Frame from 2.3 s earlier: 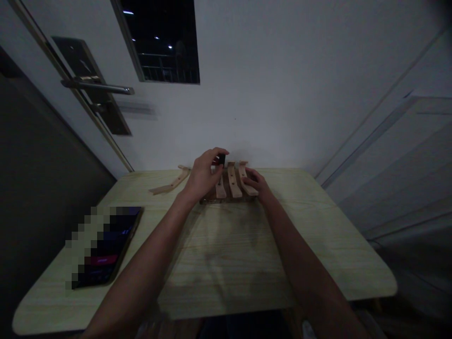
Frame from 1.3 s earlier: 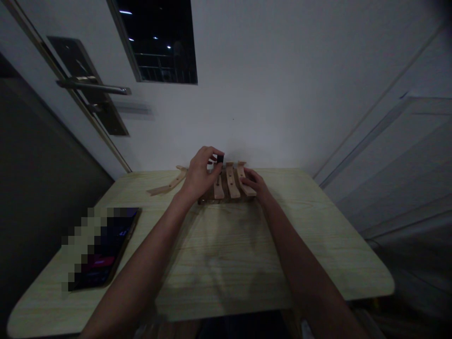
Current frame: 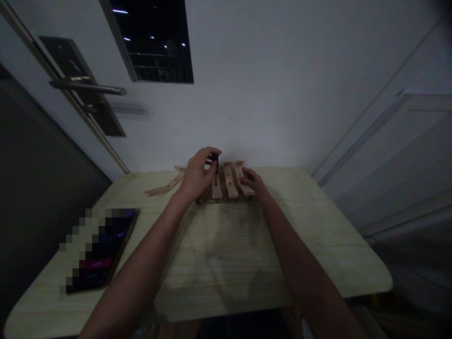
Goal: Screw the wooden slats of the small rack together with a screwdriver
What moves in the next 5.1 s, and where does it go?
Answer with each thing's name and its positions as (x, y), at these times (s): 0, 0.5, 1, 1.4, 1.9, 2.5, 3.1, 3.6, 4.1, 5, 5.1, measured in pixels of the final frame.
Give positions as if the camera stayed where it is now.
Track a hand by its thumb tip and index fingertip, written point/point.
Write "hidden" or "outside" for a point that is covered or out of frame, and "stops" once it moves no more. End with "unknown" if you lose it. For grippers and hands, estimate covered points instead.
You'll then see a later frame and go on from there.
left hand: (214, 164)/(223, 156) (222, 166)/(223, 159) (220, 164)/(225, 156) (216, 163)/(220, 152) (225, 166)/(225, 158) (219, 163)/(227, 155) (218, 165)/(227, 154) (221, 165)/(222, 157) (216, 165)/(224, 156) stops

